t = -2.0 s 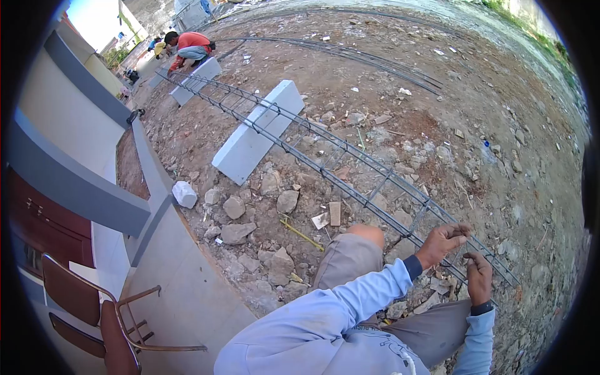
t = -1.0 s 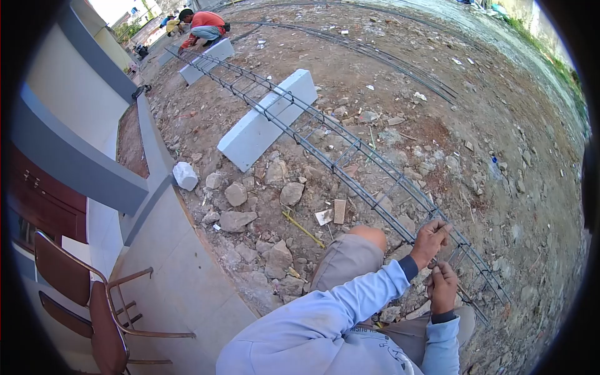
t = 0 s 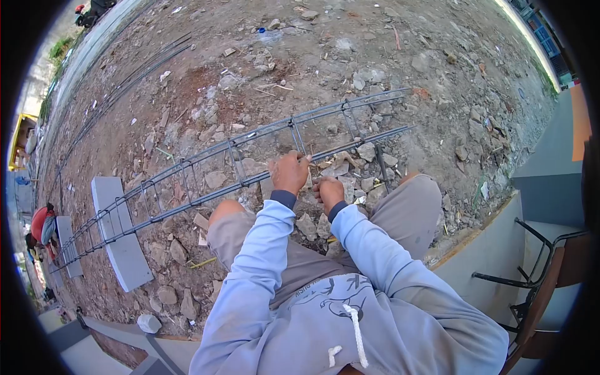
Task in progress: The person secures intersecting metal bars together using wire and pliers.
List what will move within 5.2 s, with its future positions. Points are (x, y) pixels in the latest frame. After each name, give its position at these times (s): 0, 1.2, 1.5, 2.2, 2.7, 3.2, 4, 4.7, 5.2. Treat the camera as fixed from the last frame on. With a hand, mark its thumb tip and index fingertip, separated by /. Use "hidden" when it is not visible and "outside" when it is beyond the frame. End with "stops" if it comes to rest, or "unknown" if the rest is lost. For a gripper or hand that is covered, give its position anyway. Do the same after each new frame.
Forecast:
thin tie wire: (310, 172) (310, 162) (311, 158) (310, 161) (308, 171) (306, 168) (306, 166) stops
left hand: (307, 159)/(300, 160) (309, 152)/(305, 145) (315, 149)/(306, 150) (309, 156)/(302, 154) (303, 174)/(305, 170) (302, 172)/(304, 169) (299, 168)/(301, 166) (300, 166)/(302, 165) (301, 162)/(304, 160)
right hand: (319, 186)/(315, 182) (311, 164)/(306, 160) (305, 163)/(303, 163) (305, 165)/(309, 169) (310, 171)/(314, 173) (309, 162)/(311, 168) stops

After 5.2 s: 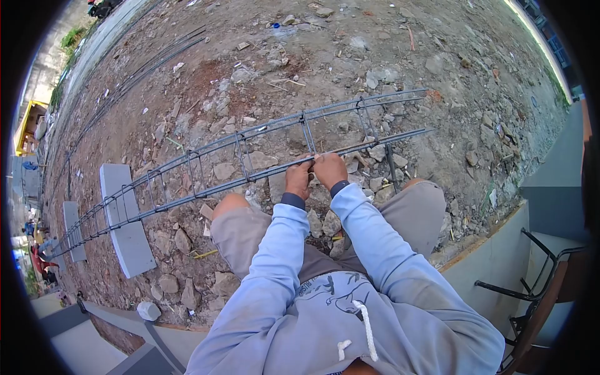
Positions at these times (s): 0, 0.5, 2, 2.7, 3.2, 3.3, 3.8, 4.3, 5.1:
dark metal pliers: (391, 164) (391, 164) (391, 164) (391, 164) (391, 164) (391, 164) (394, 166) (417, 178) (507, 160)
thin tie wire: (313, 159) (312, 158) (317, 164) (322, 159) (322, 166) (327, 161) (317, 159) stops
left hand: (310, 158)/(313, 156) (302, 145)/(308, 150) (312, 152)/(324, 163) (313, 156)/(321, 163) (313, 153)/(325, 159) (313, 155)/(323, 161) (314, 155)/(317, 167) (310, 158)/(315, 166) (310, 162)/(315, 168)
right hand: (318, 155)/(319, 163) (314, 154)/(317, 162) (321, 183)/(323, 182) (336, 155)/(339, 154) (322, 184)/(330, 178) (345, 166)/(347, 156) (405, 178)/(399, 171) (418, 178)/(417, 174) (523, 147)/(506, 99)

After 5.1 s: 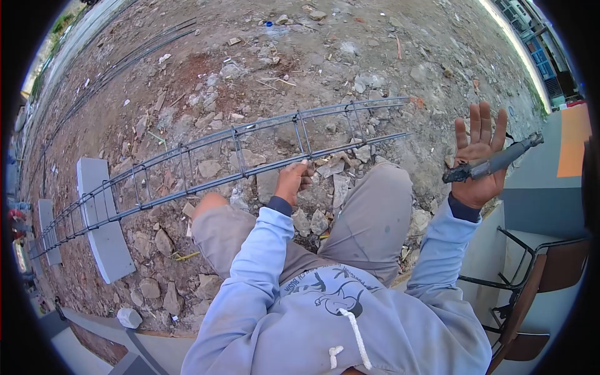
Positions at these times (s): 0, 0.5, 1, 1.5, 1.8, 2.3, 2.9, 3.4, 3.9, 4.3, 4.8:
dark metal pliers: (497, 161) (349, 150) (339, 156) (339, 157) (336, 166) (338, 195) (338, 191) (334, 198) (338, 191) (325, 197) (316, 201)
left hand: (305, 161)/(310, 166) (311, 160)/(316, 165) (313, 161)/(317, 165) (313, 162)/(317, 164) (312, 162)/(318, 167) (315, 153)/(330, 160) (330, 150)/(333, 167) (320, 162)/(332, 165) (325, 159)/(332, 169) (330, 170)/(327, 180) (330, 173)/(318, 187)
right hand: (511, 151)/(498, 112) (349, 160)/(344, 152) (356, 165)/(350, 139) (352, 166)/(348, 146) (346, 176)/(349, 169) (331, 178)/(330, 202) (349, 210)/(356, 200) (333, 206)/(340, 211) (340, 209)/(351, 203) (319, 218)/(318, 220) (306, 216)/(305, 221)

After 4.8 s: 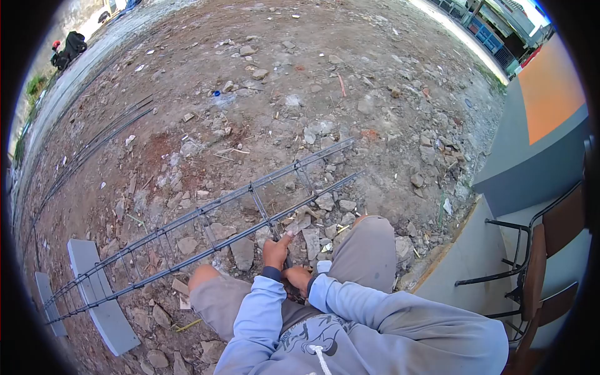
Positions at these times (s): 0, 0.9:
left hand: (291, 233)/(284, 247) (283, 227)/(287, 234)
right hand: (279, 276)/(280, 280) (282, 272)/(294, 274)

